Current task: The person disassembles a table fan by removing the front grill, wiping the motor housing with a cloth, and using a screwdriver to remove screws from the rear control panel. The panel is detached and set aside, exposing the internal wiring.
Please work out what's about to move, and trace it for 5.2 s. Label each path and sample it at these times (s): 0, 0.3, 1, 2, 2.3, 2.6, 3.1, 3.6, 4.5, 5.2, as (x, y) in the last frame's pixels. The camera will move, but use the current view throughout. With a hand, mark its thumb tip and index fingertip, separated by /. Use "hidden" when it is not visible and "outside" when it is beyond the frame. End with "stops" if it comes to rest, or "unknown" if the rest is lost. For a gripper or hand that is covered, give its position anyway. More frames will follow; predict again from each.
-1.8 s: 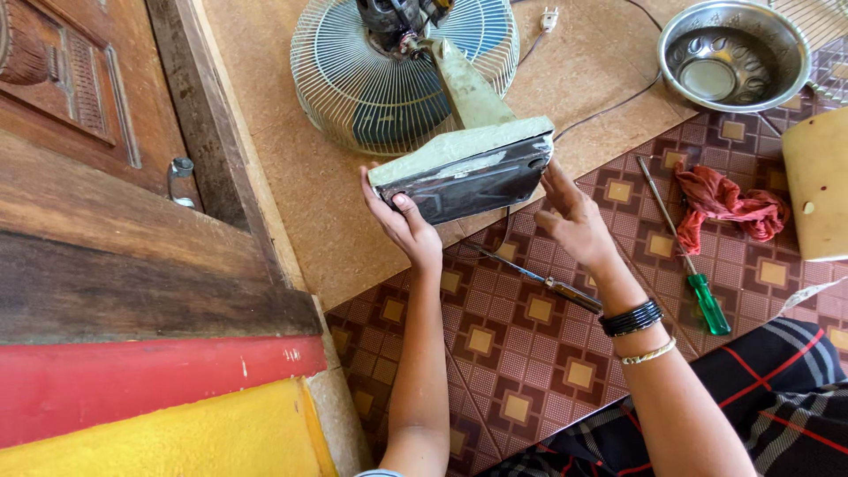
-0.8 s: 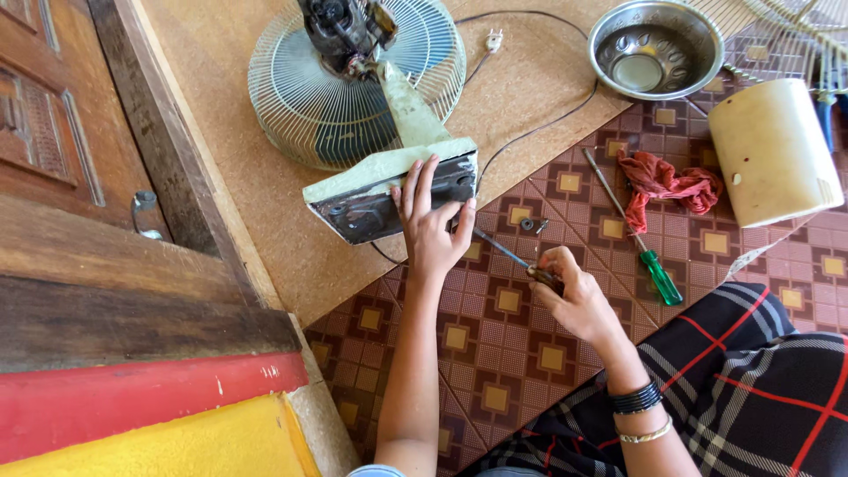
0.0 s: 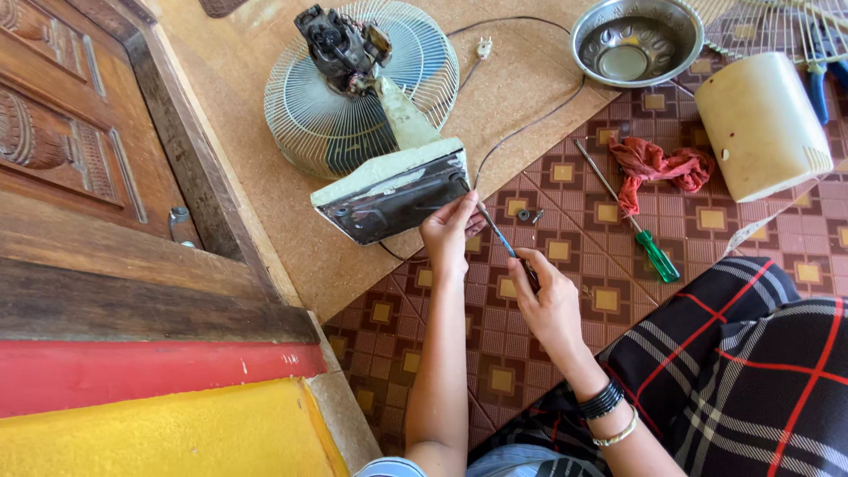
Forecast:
brown-handled screwdriver: (509, 249) (505, 249) (492, 260) (496, 238) (501, 229) (494, 245) (501, 235) (498, 229) (502, 239) (509, 230)
left hand: (471, 196)/(474, 195) (467, 196)/(471, 194) (456, 194)/(451, 192) (475, 182)/(459, 188) (477, 178)/(461, 181) (474, 179)/(460, 183) (476, 176)/(461, 180) stops
right hand: (512, 262)/(519, 252) (508, 261)/(514, 255) (506, 258)/(484, 268) (499, 249)/(497, 239) (499, 251)/(509, 234) (494, 248)/(486, 253) (511, 232)/(490, 243) (504, 236)/(491, 248) (513, 232)/(491, 247) (503, 247)/(519, 230)

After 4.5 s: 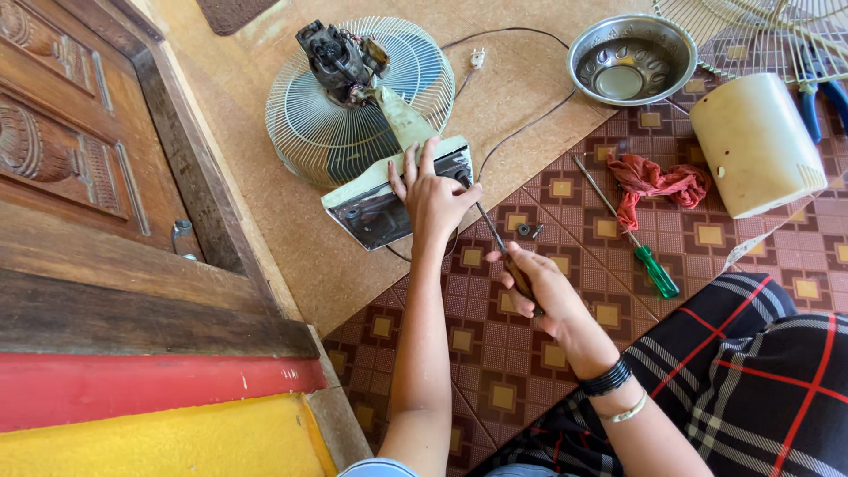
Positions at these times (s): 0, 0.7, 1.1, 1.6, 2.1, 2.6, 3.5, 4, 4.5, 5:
brown-handled screwdriver: (504, 250) (510, 241) (510, 234) (511, 238) (507, 243) (508, 247) (500, 246) (500, 245) (498, 256) (500, 245)
right hand: (514, 243)/(492, 258) (504, 258)/(520, 242) (510, 253)/(522, 237) (509, 256)/(519, 238) (498, 256)/(513, 241) (505, 260)/(507, 252) (489, 265)/(508, 250) (504, 263)/(502, 252) (510, 247)/(493, 262) (509, 254)/(490, 266)

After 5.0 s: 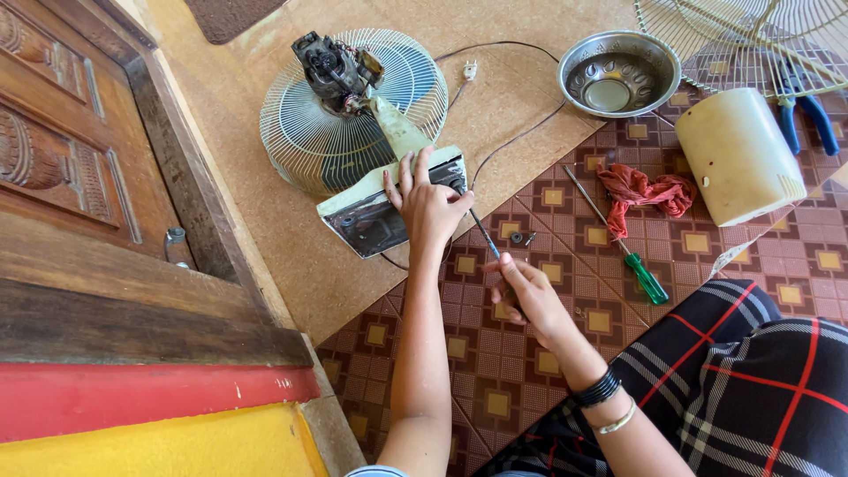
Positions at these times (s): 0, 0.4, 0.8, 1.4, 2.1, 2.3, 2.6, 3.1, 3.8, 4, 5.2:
pale green table fan: (387, 119) (385, 119) (387, 115) (377, 112) (372, 106) (376, 107) (378, 108) (374, 105) (374, 115) (380, 107) (395, 101)
brown-handled screwdriver: (496, 252) (510, 247) (505, 262) (506, 262) (508, 262) (508, 262) (508, 262) (508, 262) (473, 240) (482, 236) (456, 266)
screw with black rubber foot: (457, 186) (457, 186) (454, 185) (449, 185) (497, 205) (532, 203) (537, 211) (534, 204) (542, 206) stops
left hand: (471, 196)/(457, 198) (484, 199)/(455, 203) (453, 191)/(443, 178) (432, 181)/(441, 166) (446, 180)/(446, 165) (446, 182)/(448, 164) (450, 186)/(450, 163) (406, 179)/(395, 160) (379, 207)/(365, 195) (417, 185)/(397, 175) (394, 228)/(398, 217)
right hand: (505, 260)/(486, 271) (511, 262)/(524, 254) (495, 266)/(510, 251) (451, 186)/(465, 181) (497, 213)/(505, 202) (530, 208)/(539, 198) (526, 216)/(538, 203) (531, 201)/(536, 199) (470, 228)/(469, 220) (468, 239)/(469, 228) (456, 279)/(457, 257)

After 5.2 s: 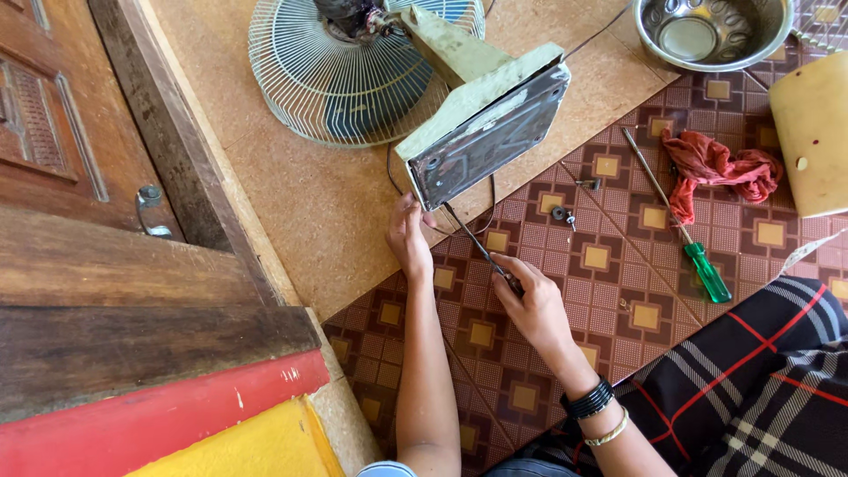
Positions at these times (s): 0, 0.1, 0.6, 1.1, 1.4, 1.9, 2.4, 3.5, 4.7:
brown-handled screwdriver: (490, 258) (490, 259) (487, 257) (488, 259) (485, 275) (482, 259) (486, 260) (492, 272) (496, 259)
left hand: (415, 206)/(419, 193) (416, 204)/(421, 195) (439, 217)/(439, 219) (457, 218)/(443, 228) (450, 218)/(450, 223) (451, 216)/(448, 220) (454, 217)/(453, 221) (460, 216)/(457, 221) (457, 215)/(450, 225)
right hand: (494, 277)/(495, 251) (495, 278)/(496, 252) (493, 279)/(493, 251) (489, 277)/(492, 252) (501, 268)/(475, 280) (484, 278)/(495, 256) (497, 284)/(501, 261) (493, 281)/(502, 272) (501, 273)/(506, 257)

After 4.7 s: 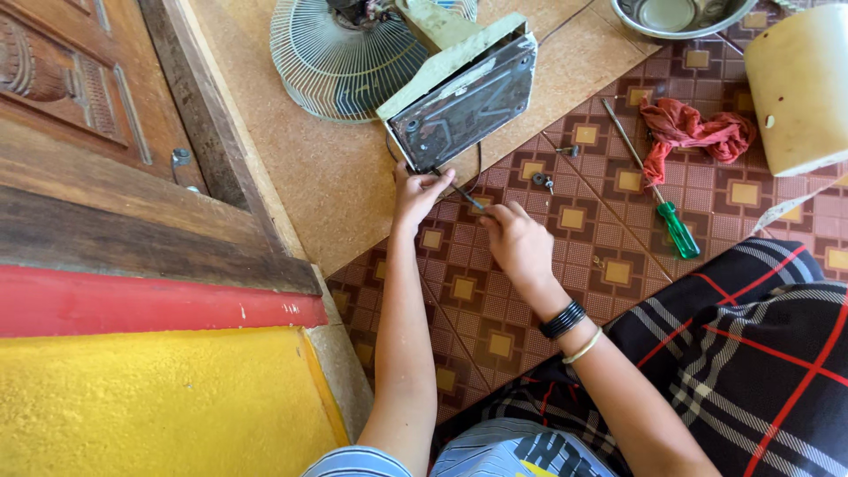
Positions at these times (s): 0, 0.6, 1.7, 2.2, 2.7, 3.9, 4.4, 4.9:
pale green table fan: (419, 29) (420, 28) (421, 30) (423, 29) (420, 31) (412, 22) (411, 21) (407, 14)
brown-handled screwdriver: (481, 208) (478, 211) (477, 214) (477, 217) (476, 217) (463, 202) (466, 196) (462, 207)
left hand: (451, 174)/(446, 185) (449, 173)/(450, 178) (447, 179)/(451, 181) (445, 178)/(449, 180) (445, 180)/(447, 181) (437, 168)/(439, 174) (438, 163)/(443, 173) (434, 159)/(437, 167)
right hand: (483, 219)/(490, 205) (486, 229)/(491, 214) (486, 231)/(489, 223) (480, 231)/(484, 225) (479, 230)/(485, 223) (475, 224)/(467, 208) (471, 212)/(481, 209) (469, 207)/(460, 217)

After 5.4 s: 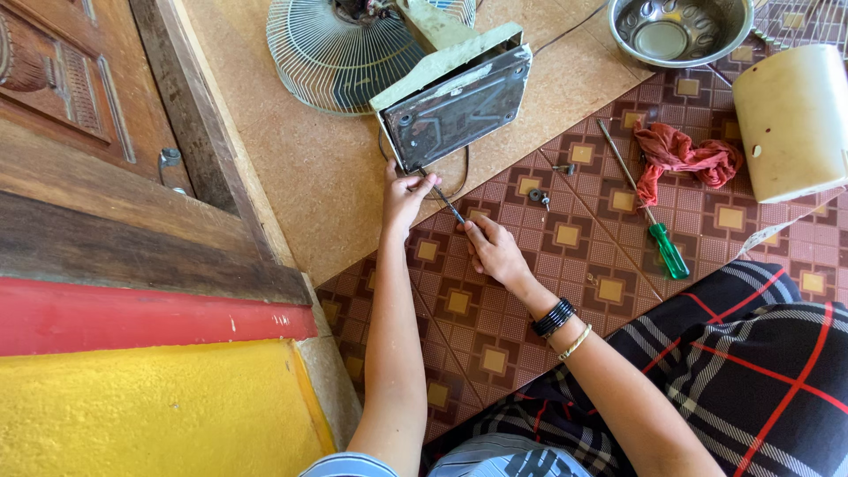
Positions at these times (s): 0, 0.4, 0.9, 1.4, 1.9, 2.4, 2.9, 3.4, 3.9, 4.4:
brown-handled screwdriver: (460, 219) (459, 219) (459, 216) (459, 218) (457, 220) (482, 226) (504, 219) (505, 220) (503, 221) (507, 214)
screw with black rubber foot: (415, 171) (415, 171) (415, 171) (415, 171) (415, 171) (419, 177) (413, 176) (412, 179) (412, 176) (410, 189)
left hand: (434, 175)/(435, 179) (435, 176)/(435, 182) (440, 177)/(433, 186) (436, 179)/(438, 184) (432, 178)/(436, 185) (439, 174)/(432, 190) (424, 173)/(412, 182) (424, 172)/(415, 184) (425, 166)/(426, 185) (412, 191)/(386, 154)
right hand: (467, 222)/(460, 233) (465, 225)/(459, 230) (461, 223)/(468, 215) (461, 227)/(462, 232) (459, 232)/(461, 223) (486, 235)/(492, 226) (508, 233)/(515, 218) (508, 233)/(515, 220) (507, 233)/(513, 222) (476, 214)/(482, 201)

